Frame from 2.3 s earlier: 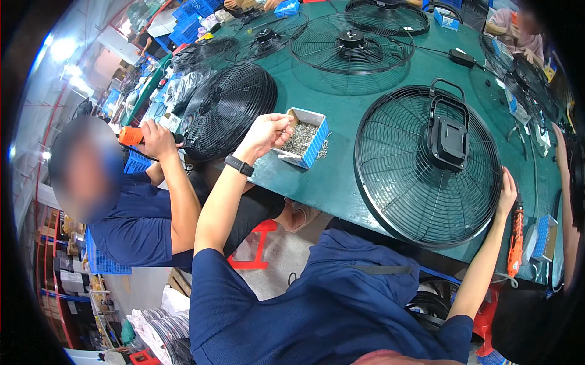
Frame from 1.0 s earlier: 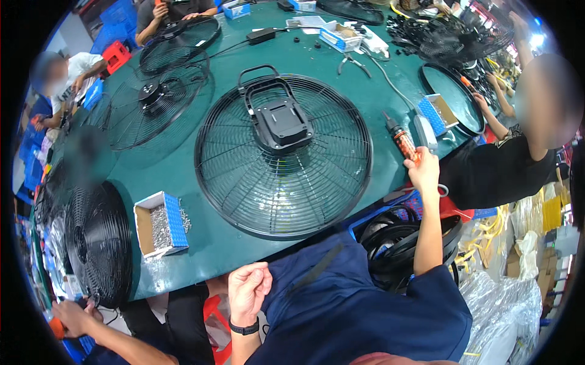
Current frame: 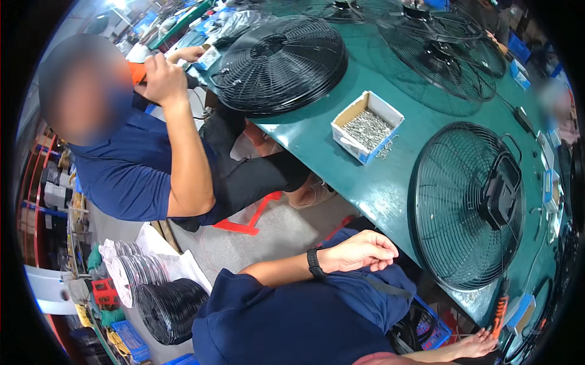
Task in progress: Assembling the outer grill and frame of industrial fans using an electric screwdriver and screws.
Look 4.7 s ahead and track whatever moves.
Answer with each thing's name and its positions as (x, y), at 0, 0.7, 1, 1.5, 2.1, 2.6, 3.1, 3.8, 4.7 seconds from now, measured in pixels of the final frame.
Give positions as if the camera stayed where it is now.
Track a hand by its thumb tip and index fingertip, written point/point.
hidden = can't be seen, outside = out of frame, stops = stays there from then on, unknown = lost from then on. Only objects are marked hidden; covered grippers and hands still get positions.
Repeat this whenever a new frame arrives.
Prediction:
orange electric screwdriver: (500, 313) (497, 304) (498, 300) (514, 294) (534, 284) (517, 340) (476, 340) (516, 277) (511, 268)
left hand: (391, 254)/(396, 256) (386, 253)/(390, 256) (379, 250)/(382, 254) (384, 247)/(388, 248) (390, 262)/(394, 262) (398, 266)/(404, 266) (413, 264)/(417, 272) (401, 193)/(405, 184) (409, 198)/(407, 174)
right hand: (493, 341)/(494, 336) (497, 326)/(498, 329) (502, 320)/(507, 321) (517, 303)/(523, 304) (533, 286)/(539, 287) unknown

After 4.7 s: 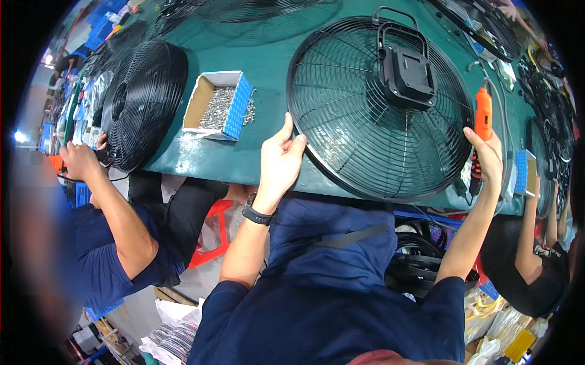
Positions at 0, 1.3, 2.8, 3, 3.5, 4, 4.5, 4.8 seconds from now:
orange electric screwdriver: (481, 137) (478, 137) (475, 283) (475, 278) (462, 274) (464, 269) (466, 266) (463, 272)
handful of small screws: hidden hidden (348, 227) (345, 227) (352, 228) (359, 230) (364, 231) (370, 229)
small silver screw: hidden hidden hidden hidden (361, 220) (367, 222) (373, 227) (379, 210)
left hand: (303, 140)/(289, 117) (299, 137)/(285, 115) (346, 213)/(355, 218) (348, 215)/(357, 213) (354, 216)/(364, 218) (360, 215)/(370, 224) (369, 221)/(376, 227) (375, 209)/(384, 220)
right hand: (466, 130)/(473, 131) (464, 134)/(473, 133) (458, 311)/(490, 268) (463, 309)/(494, 264) (454, 308)/(485, 266) (458, 304)/(487, 260) (459, 296)/(484, 248) (450, 296)/(483, 252)

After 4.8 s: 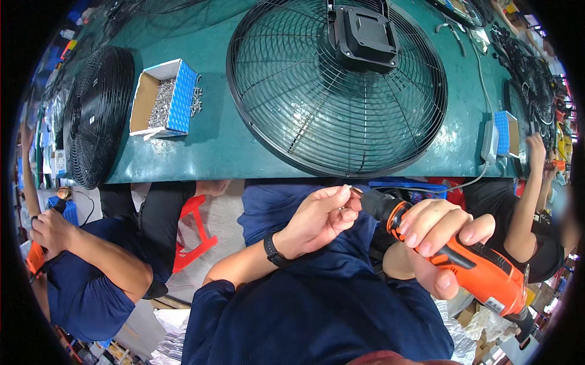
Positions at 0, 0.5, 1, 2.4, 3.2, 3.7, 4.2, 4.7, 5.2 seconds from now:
black fan grill with motor housing and handle: (337, 84) (337, 84) (337, 84) (333, 75) (341, 75) (348, 77) (350, 77) (353, 72) (348, 72)
orange electric screwdriver: (452, 255) (454, 210) (426, 205) (471, 122) (459, 117) (455, 144) (460, 131) (464, 143) (463, 136)
handful of small screws: (342, 209) (345, 206) (333, 200) hidden hidden hidden hidden hidden hidden
left hand: (344, 186)/(355, 197) (344, 179)/(358, 198) (328, 172)/(351, 188) (261, 135)/(259, 117) (258, 115)/(255, 108) (245, 89)/(246, 89) (287, 134)/(261, 116) (284, 120)/(253, 98) (299, 140)/(263, 113)
right hand: (440, 284)/(474, 232) (428, 231)/(457, 170) (392, 236)/(402, 179) (477, 104)/(469, 89) (463, 106)/(452, 106) (451, 134)/(446, 140) (462, 127)/(452, 113) (473, 135)/(459, 117) (461, 137)/(456, 117)

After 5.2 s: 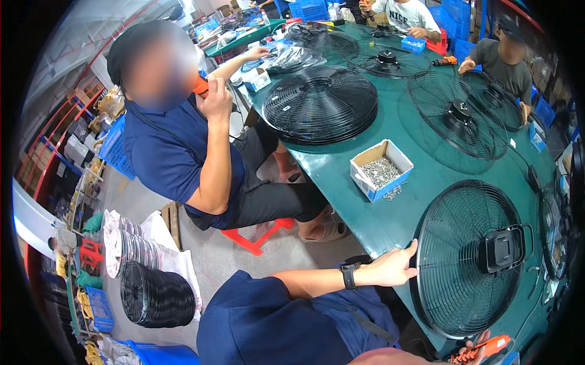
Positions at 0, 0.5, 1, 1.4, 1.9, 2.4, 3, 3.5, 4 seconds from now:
small silver screw: hidden hidden hidden hidden (415, 241) (414, 239) (416, 238) (414, 229) (415, 228)
left hand: (414, 271)/(412, 238) (416, 272)/(414, 237) (410, 267)/(410, 221) (408, 268)/(410, 218) (402, 265)/(411, 241) (386, 262)/(399, 250) (406, 254)/(414, 237) (406, 247)/(414, 234) (390, 259)/(393, 265)
right hand: (479, 350)/(488, 336) (490, 343)/(493, 332) (492, 338)/(494, 327) (488, 338)/(490, 327) (486, 344)/(489, 332) (486, 348)/(488, 334) (485, 349)/(488, 332) (484, 348)/(490, 333) outside/(489, 360)

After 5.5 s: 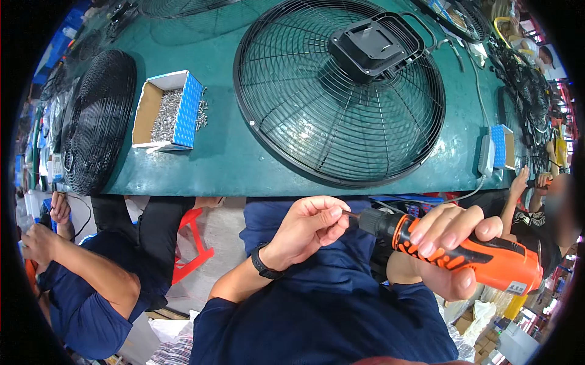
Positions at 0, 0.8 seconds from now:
orange electric screwdriver: (457, 250) (437, 226)
handful of small screws: (336, 222) (346, 212)
left hand: (337, 207)/(348, 210) (338, 185)/(353, 202)
right hand: (469, 285)/(489, 227) (414, 252)/(448, 186)

